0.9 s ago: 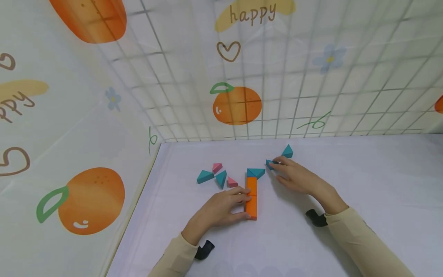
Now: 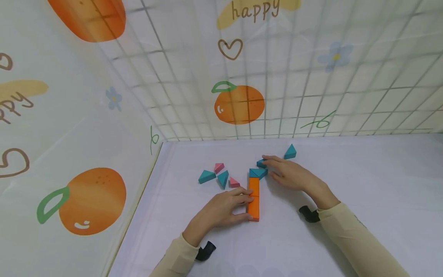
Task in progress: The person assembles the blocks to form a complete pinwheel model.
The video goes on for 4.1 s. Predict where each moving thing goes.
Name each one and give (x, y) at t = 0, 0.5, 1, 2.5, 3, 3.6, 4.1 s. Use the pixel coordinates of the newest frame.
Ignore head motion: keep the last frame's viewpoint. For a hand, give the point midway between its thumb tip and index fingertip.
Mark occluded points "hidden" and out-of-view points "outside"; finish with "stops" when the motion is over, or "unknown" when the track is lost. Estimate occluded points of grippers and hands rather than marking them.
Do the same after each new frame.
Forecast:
right hand: (265, 168) (262, 167) (262, 169) (259, 170) (257, 174) stops

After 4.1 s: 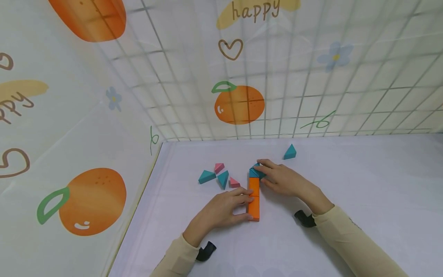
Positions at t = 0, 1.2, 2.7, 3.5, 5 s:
right hand: (256, 175) (253, 179) (260, 177) (249, 181) (290, 160)

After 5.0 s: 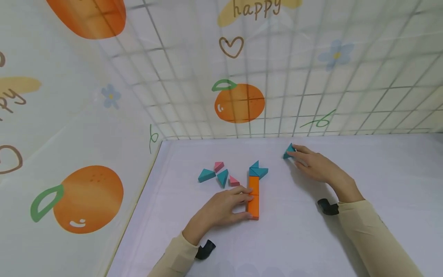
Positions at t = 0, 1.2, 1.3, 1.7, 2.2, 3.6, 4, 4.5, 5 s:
teal triangular block: (289, 151) (276, 153) (274, 153) (268, 152) (266, 152) (259, 154) (257, 154) stops
right hand: (290, 158) (277, 162) (275, 161) (270, 160) (266, 159) (257, 161) (256, 162) (255, 164) (253, 166)

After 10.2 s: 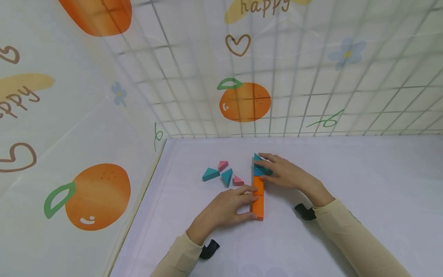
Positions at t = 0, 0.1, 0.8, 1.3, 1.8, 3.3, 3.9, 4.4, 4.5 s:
pink triangular block: (238, 181) (238, 181) (238, 181) (238, 181) (239, 180) (242, 175) (249, 169) (244, 170) (241, 172)
left hand: (256, 208) (256, 208) (246, 196) (236, 188) (236, 188) (242, 187) (250, 179) (246, 180) (244, 179)
right hand: (256, 171) (256, 172) (256, 173) (255, 177) (253, 189) (253, 197) stops

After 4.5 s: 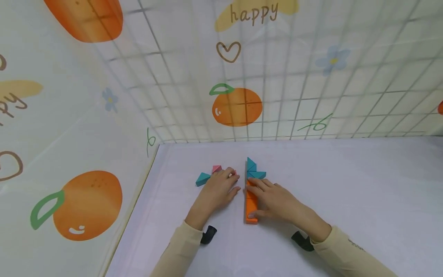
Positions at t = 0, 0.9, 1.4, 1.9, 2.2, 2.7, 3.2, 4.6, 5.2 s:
pink triangular block: (235, 175) (235, 177) (235, 175) (239, 174) (239, 174) (240, 173) (242, 171) stops

